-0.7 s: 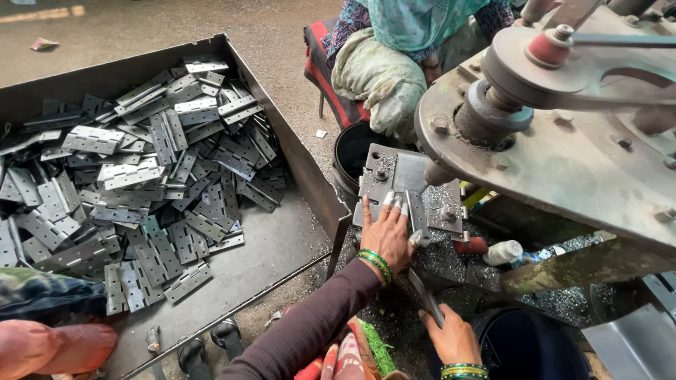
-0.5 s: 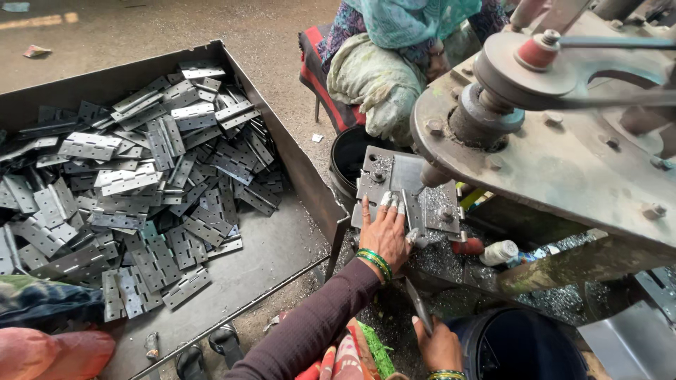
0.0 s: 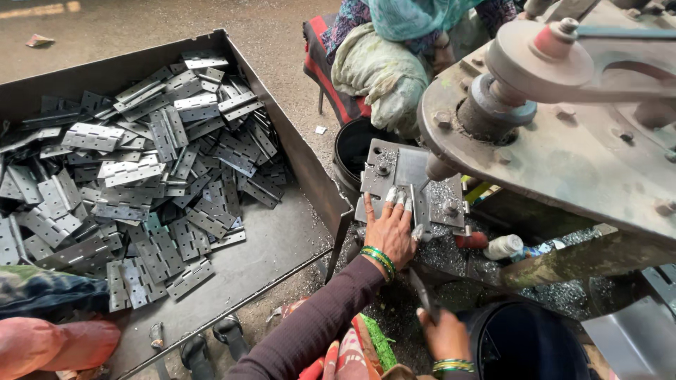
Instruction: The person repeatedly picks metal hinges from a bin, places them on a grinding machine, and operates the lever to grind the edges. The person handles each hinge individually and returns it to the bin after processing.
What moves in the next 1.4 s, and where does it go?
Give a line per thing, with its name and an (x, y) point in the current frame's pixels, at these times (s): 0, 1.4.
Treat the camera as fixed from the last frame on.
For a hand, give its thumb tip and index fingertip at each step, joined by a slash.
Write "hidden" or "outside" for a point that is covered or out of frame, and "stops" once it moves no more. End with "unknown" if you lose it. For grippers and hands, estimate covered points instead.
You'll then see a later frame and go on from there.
left hand: (409, 234)/(403, 206) (399, 219)/(401, 202)

